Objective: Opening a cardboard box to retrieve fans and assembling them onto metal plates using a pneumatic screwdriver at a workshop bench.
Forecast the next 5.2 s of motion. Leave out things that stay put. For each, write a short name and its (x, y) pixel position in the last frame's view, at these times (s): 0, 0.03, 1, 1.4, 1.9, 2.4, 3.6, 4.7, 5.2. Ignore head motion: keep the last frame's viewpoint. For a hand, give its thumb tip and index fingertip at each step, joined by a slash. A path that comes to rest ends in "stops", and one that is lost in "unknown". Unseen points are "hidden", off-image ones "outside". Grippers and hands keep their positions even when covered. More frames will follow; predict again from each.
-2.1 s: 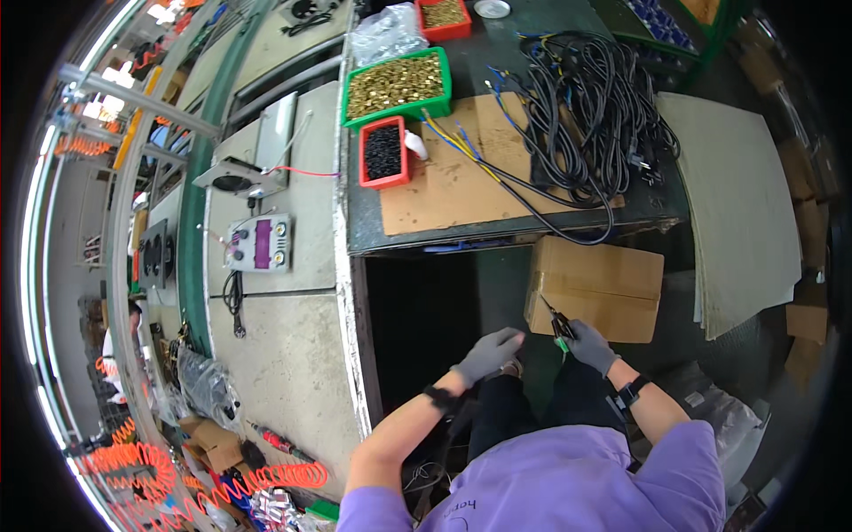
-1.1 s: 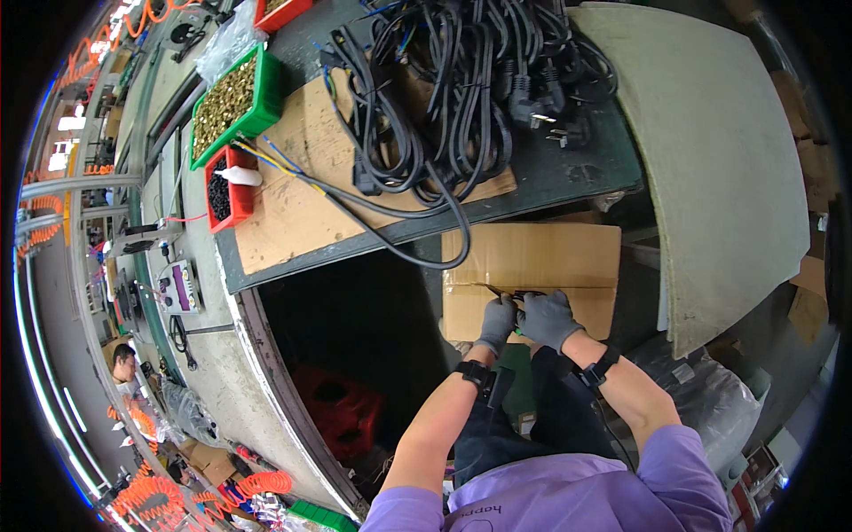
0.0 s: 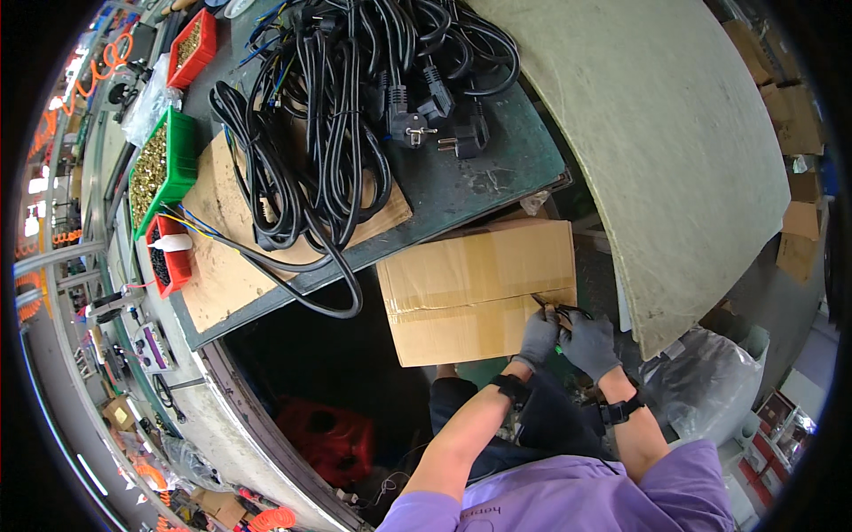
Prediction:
green-handled scissors: (554, 311) (556, 310) (582, 331) (511, 248) (509, 243) (545, 297) hidden (423, 326) (414, 322)
cardboard box: (479, 293) (479, 293) (479, 293) (472, 291) (471, 289) (483, 310) (496, 294) (478, 317) (474, 320)
left hand: (551, 304)/(555, 318) (554, 304)/(557, 316) (560, 330)/(550, 313) (489, 331)/(478, 304) (506, 329)/(493, 318) (496, 383)/(489, 362) (470, 293)/(494, 254) (465, 410)/(468, 381) (456, 410)/(464, 390)
right hand: (562, 331)/(570, 319) (565, 331)/(573, 318) (583, 338)/(595, 320) (524, 271)/(537, 252) (516, 267)/(532, 245) (550, 323)/(566, 296) (586, 324)/(587, 304) (433, 347)/(446, 317) (425, 337)/(432, 313)

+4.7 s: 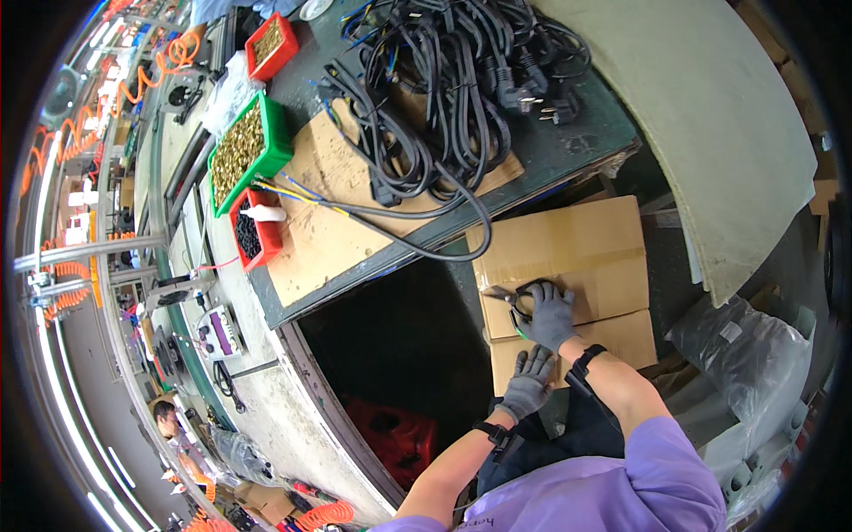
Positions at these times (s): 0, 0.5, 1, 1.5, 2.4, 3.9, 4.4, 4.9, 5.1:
green-handled scissors: (513, 299) (502, 298) (451, 312) hidden hidden hidden hidden hidden hidden
cardboard liner sheet: hidden hidden (567, 289) (567, 289) (567, 289) (433, 350) (458, 302) stops
left hand: (550, 385)/(553, 354) (541, 385)/(551, 362) (465, 317)/(474, 306) (447, 266)/(446, 258) (513, 331)/(505, 322) (428, 364)/(425, 361) (443, 298)/(431, 287) (550, 285)/(545, 257) (552, 277)/(549, 261)
right hand: (522, 320)/(534, 290) (513, 312)/(519, 288) (474, 335)/(474, 309) (565, 346)/(572, 334) (630, 321)/(637, 313) (612, 278)/(632, 241) (618, 279)/(623, 262) (613, 308)/(616, 308) (618, 314)/(621, 315)

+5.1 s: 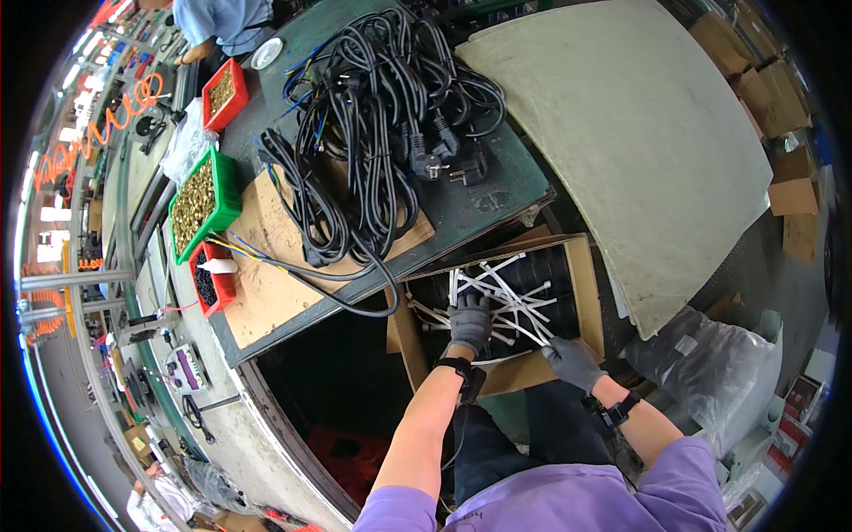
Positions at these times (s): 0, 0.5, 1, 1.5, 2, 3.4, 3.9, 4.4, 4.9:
black square fan with white lead: hidden hidden (446, 343) (442, 347) (453, 349) (495, 375) (502, 375) (558, 399) (493, 338)
bunch of black fans with white leads: (514, 295) (511, 297) (500, 306) (508, 318) (511, 315) (520, 332) (543, 336) stops
left hand: (485, 315)/(482, 300) (492, 330)/(489, 314) (443, 360)/(429, 337) (430, 364)/(414, 362) (436, 362)/(435, 364) (520, 404)/(531, 410) (512, 390)/(525, 397) (490, 444)/(500, 459) (471, 397)/(479, 404)
right hand: (546, 349)/(551, 349) (552, 352)/(547, 356) (557, 357)/(553, 361) (564, 382)/(558, 385) (572, 364)/(566, 371) (535, 395)/(543, 390) (528, 439)/(529, 418) (597, 401)/(597, 386) (597, 393)/(596, 381)

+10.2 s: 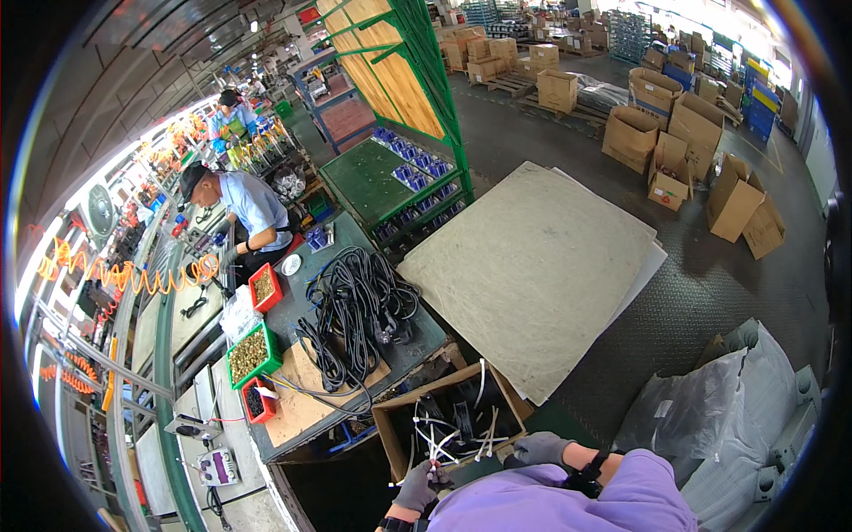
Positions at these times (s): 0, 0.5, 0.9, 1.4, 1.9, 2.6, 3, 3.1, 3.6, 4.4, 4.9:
black square fan with white lead: (431, 420) (431, 423) (434, 421) (436, 417) (418, 431) (406, 412) (423, 428) (426, 429) (385, 436) (351, 506) outside
bunch of black fans with white leads: (463, 418) (463, 418) (463, 418) (463, 418) (443, 417) (431, 407) (449, 425) (451, 425) (476, 420) (447, 421) (447, 421)
left hand: (432, 462)/(438, 466) (433, 463)/(439, 466) (427, 468)/(434, 471) (425, 464)/(433, 468) (377, 420)/(389, 431) (391, 426)/(403, 435) (432, 452)/(444, 460) (436, 458)/(445, 465) (368, 454)/(379, 461) outside outside
right hand: (516, 453)/(522, 454) (516, 454)/(523, 453) (521, 453)/(525, 450) (545, 446)/(551, 442) (536, 447)/(540, 443) (436, 426)/(430, 410) (444, 453)/(441, 450) (454, 457)/(452, 454) (482, 408)/(489, 399) (421, 500)/(402, 470) outside

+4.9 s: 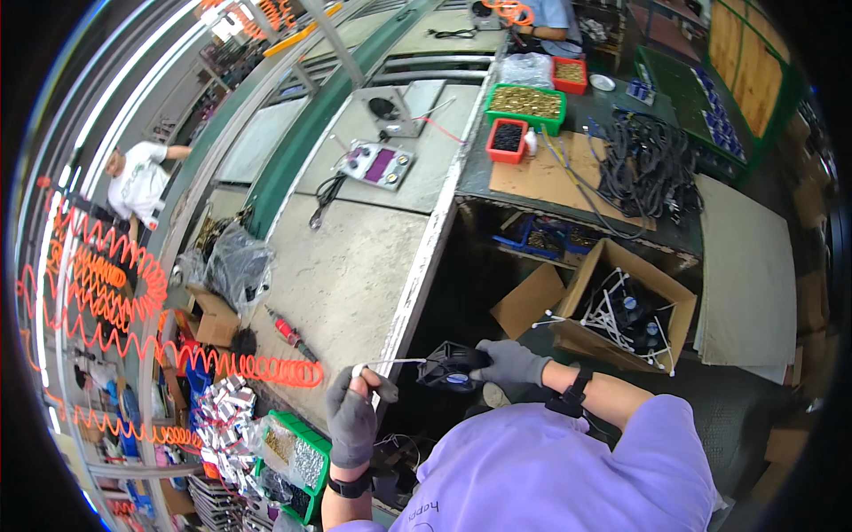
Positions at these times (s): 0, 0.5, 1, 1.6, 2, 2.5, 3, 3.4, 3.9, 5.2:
black square fan with white lead: (450, 366) (393, 312) (330, 282) (311, 296) stops
gray bent metal plate with round hole: hidden hidden outside outside outside outside outside outside (444, 525) (355, 334)
gray bent metal plate with round hole: hidden hidden outside outside outside outside outside outside (347, 433) (373, 282)
left hand: (360, 379)/(378, 381) (302, 375)/(312, 370) (325, 430)/(332, 429) outside outside outside outside outside outside (401, 352)/(414, 350)
right hand: (477, 374)/(483, 357) (411, 299)/(424, 304) (337, 269)/(349, 277) (328, 322)/(333, 319) (389, 505)/(383, 501) outside outside outside (378, 390)/(328, 355) (424, 301)/(428, 291)

